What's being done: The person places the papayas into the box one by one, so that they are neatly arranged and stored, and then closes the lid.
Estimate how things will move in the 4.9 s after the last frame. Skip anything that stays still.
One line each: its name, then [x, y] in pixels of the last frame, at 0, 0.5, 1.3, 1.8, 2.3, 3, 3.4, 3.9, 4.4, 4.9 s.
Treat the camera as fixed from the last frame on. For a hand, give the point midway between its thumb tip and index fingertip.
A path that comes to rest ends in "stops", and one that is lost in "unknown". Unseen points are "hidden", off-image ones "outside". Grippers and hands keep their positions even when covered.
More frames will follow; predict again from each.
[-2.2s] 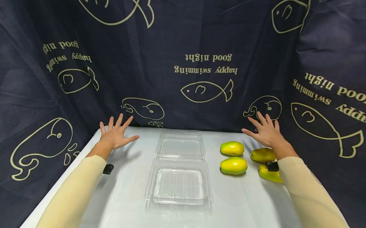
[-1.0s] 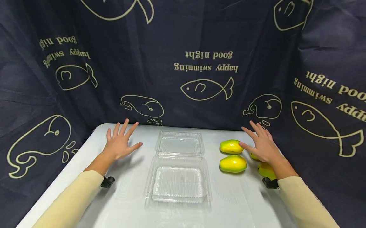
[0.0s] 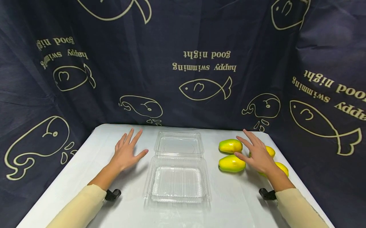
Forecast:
left hand: [144, 141] [148, 146] [149, 154] [148, 159] [147, 166] [148, 172] [148, 173] stops
right hand: [237, 146] [236, 149] [236, 153] [235, 155] [234, 159] stops

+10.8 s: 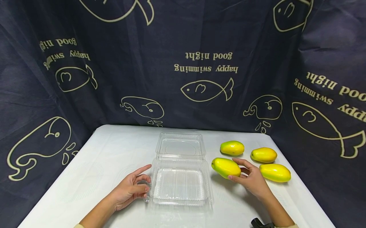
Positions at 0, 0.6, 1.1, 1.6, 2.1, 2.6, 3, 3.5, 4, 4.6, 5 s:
yellow-green papaya: [226, 168] [223, 167] [219, 168] [215, 169] [209, 168] [203, 169] [199, 170] [196, 169] [191, 169] [186, 168] [184, 168]
right hand: [232, 169] [229, 169] [226, 169] [221, 170] [215, 170] [208, 171] [204, 171] [201, 171] [197, 171] [192, 170] [190, 170]

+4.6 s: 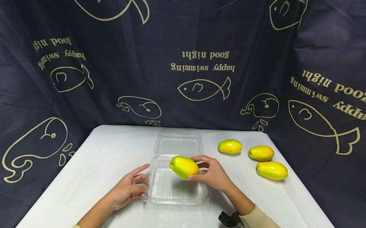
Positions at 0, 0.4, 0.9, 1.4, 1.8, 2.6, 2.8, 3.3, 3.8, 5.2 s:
yellow-green papaya: [184, 167] [182, 167] [180, 168] [176, 168] [173, 168] [170, 169] [169, 170] [168, 170] [167, 169] [166, 168]
right hand: [190, 169] [188, 169] [184, 170] [181, 170] [177, 169] [173, 170] stops

